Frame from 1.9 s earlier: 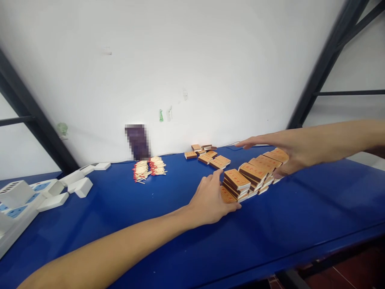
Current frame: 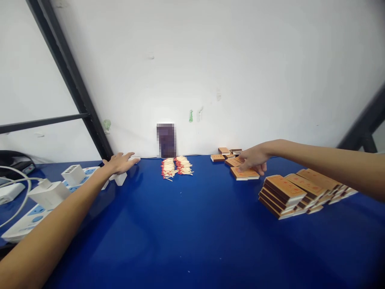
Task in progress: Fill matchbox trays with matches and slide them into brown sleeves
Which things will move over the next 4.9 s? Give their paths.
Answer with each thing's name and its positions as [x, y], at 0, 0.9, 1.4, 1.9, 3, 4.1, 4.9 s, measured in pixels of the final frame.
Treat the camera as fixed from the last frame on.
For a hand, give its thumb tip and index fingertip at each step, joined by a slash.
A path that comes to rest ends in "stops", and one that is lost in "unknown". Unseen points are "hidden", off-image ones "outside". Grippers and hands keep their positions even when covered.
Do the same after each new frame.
white matchbox tray: hidden [144, 171] [155, 177] [195, 221] [179, 187] stops
brown matchbox sleeve: hidden [229, 171] [219, 169] stops
left hand: [140, 157]/[133, 153] [147, 175]/[146, 171] [161, 177]/[163, 172] [193, 210]/[191, 206] [178, 188]/[176, 179] [173, 179]/[174, 181] [171, 177]/[169, 182]
right hand: [238, 175]/[248, 169] [204, 183]/[208, 170] [192, 180]/[188, 175] [191, 173]/[191, 177] [186, 184]/[188, 188] [191, 177]/[187, 178] [194, 174]/[190, 175]

